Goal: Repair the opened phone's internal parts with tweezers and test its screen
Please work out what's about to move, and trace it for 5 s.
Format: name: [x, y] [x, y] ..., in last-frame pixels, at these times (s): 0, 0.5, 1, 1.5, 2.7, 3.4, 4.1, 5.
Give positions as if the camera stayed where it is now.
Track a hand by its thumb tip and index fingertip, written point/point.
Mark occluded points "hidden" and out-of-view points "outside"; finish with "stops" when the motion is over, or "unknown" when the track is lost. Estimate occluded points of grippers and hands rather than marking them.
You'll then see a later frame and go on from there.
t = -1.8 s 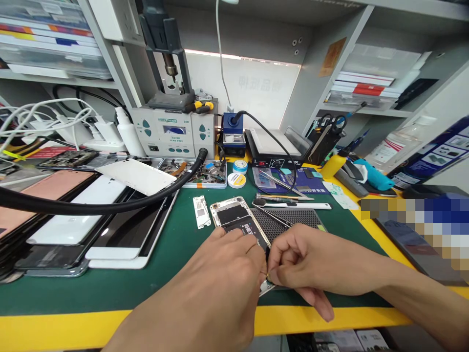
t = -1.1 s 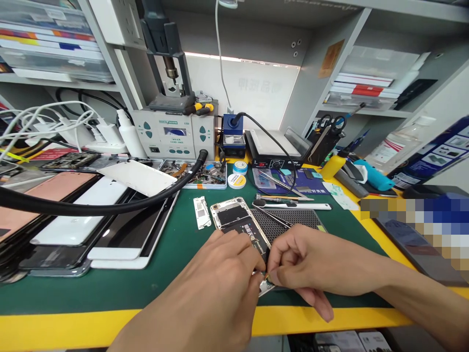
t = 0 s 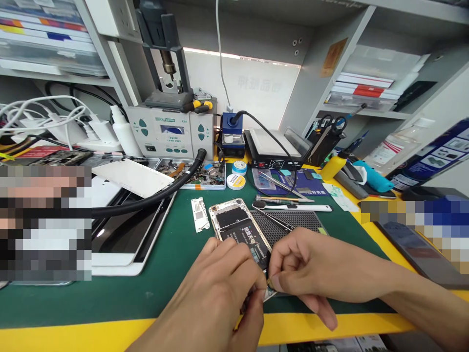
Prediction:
curved metal tweezers: [273, 218] [273, 218] [273, 218] [273, 218] [328, 180] [310, 190] [314, 186] [345, 229]
left hand: [252, 284]/[257, 306] [243, 292]/[251, 302] [253, 285]/[255, 296] [238, 288]/[258, 293] [255, 202]/[263, 210] [260, 217]/[258, 240] [257, 213]/[259, 235] [262, 276]/[258, 291]
right hand: [283, 290]/[279, 293] [289, 291]/[280, 294] [289, 292]/[282, 295] [281, 291]/[282, 298] [314, 177]/[309, 184] [310, 189]/[306, 186] [311, 188]/[309, 188] [344, 230]/[340, 224]

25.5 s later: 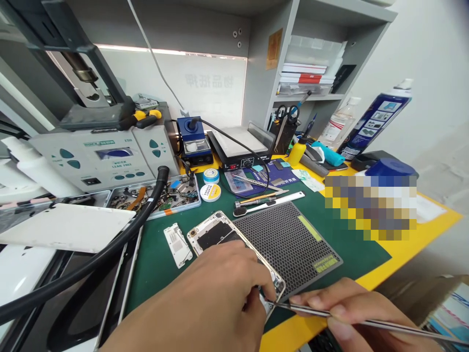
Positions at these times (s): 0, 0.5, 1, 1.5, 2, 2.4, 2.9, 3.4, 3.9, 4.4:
curved metal tweezers: hidden [383, 267] [342, 244] [293, 228] [306, 257] [313, 261] [314, 261] [315, 261] [317, 261] [322, 259]
left hand: [253, 296]/[279, 314] [252, 289]/[260, 307] [256, 294]/[263, 307] [250, 302]/[261, 316] [255, 304]/[263, 310] [250, 313]/[257, 323] [254, 321]/[254, 323] [255, 318]/[261, 319] [253, 318]/[261, 325] [256, 319]/[257, 325]

